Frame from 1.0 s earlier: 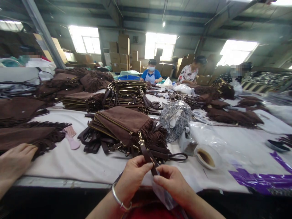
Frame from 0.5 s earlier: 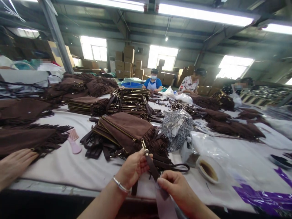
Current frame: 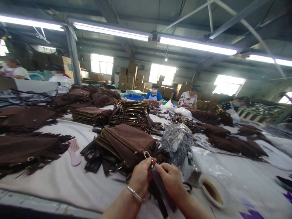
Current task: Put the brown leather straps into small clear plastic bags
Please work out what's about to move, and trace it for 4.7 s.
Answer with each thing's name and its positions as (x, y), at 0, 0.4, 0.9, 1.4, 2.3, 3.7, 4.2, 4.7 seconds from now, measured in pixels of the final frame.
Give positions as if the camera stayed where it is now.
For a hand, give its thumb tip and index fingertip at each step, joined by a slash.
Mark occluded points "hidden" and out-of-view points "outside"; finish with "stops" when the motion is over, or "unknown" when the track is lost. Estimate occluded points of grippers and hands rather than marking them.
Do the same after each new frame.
brown leather strap with gold clasp: (158, 178) (155, 179) (156, 186) (157, 187) (157, 191) (161, 190) (158, 194) (157, 196)
small clear plastic bag: (162, 190) (158, 187) (157, 187) (158, 188) (157, 193) (163, 194) (159, 197) (158, 199)
left hand: (152, 160)/(154, 160) (149, 159)/(152, 160) (150, 159)/(154, 160) (151, 163)/(154, 166) (149, 169)/(151, 171) (153, 163)/(152, 168) (148, 171)/(147, 172) (149, 177)/(151, 183)
right hand: (156, 165)/(158, 176) (153, 163)/(152, 172) (155, 182)/(157, 194) (157, 171)/(154, 181) (156, 175)/(154, 185) (158, 175)/(152, 179) (154, 188)/(150, 183) (153, 189)/(148, 183)

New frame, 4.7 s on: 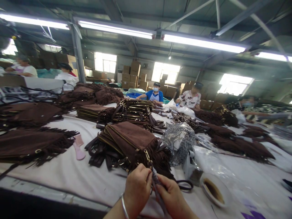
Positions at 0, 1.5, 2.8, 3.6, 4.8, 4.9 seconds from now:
brown leather strap with gold clasp: (158, 191) (152, 170) (155, 178) (147, 181) (139, 176) (140, 174)
small clear plastic bag: (159, 193) (152, 170) (155, 178) (147, 179) (139, 173) (141, 172)
left hand: (151, 172)/(152, 178) (144, 148)/(149, 146) (147, 155)/(149, 157) (148, 160)/(150, 164) (144, 165)/(142, 174) (144, 166)/(143, 175)
right hand: (155, 184)/(150, 178) (149, 173)/(148, 175) unknown

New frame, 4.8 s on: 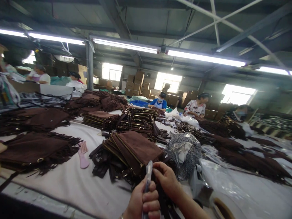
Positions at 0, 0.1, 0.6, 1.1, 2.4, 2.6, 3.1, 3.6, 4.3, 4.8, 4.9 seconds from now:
brown leather strap with gold clasp: (146, 190) (148, 188) (151, 187) (150, 190) (157, 185) (158, 185) (158, 186) (157, 185) (162, 206) (169, 206) (169, 203)
small clear plastic bag: (147, 187) (149, 185) (151, 185) (150, 188) (157, 182) (157, 182) (157, 183) (156, 182) (162, 204) (169, 206) (169, 203)
left hand: (151, 178)/(150, 188) (152, 179)/(151, 190) (152, 176)/(158, 192) (148, 172)/(159, 185) (160, 190)/(162, 194) (161, 190)/(162, 193) (161, 190)/(161, 195) (161, 189)/(161, 193) (163, 176)/(165, 180) (164, 173)/(167, 174) (164, 173)/(166, 175)
right hand: (154, 168)/(152, 167) (153, 169)/(151, 167) (156, 165)/(154, 168) (156, 164)/(153, 166) (158, 164)/(154, 163) (159, 167)/(157, 168) (160, 167)/(158, 171) (159, 165)/(157, 167) (169, 199)/(166, 205) (166, 188)/(166, 199) (164, 184)/(164, 194)

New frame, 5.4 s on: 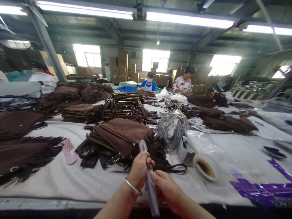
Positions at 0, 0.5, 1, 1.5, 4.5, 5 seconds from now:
brown leather strap with gold clasp: (151, 181) (153, 176) (151, 178) (147, 179) hidden (136, 166)
small clear plastic bag: (150, 179) (153, 174) (150, 176) (146, 177) hidden (137, 159)
left hand: (149, 150)/(149, 155) (142, 142)/(146, 144) (146, 146)/(148, 152) (143, 159)/(146, 160) unknown
right hand: (149, 170)/(148, 178) (151, 184)/(153, 191) (148, 185)/(150, 193) (147, 192)/(145, 202) (193, 153)/(191, 156) (184, 164)/(185, 171)

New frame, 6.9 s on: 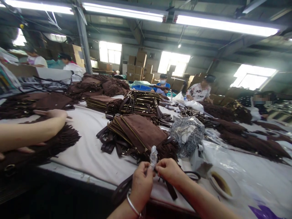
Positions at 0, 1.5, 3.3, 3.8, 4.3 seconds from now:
brown leather strap with gold clasp: (153, 168) (158, 185) hidden hidden (173, 172)
small clear plastic bag: (154, 162) (158, 180) hidden hidden (170, 168)

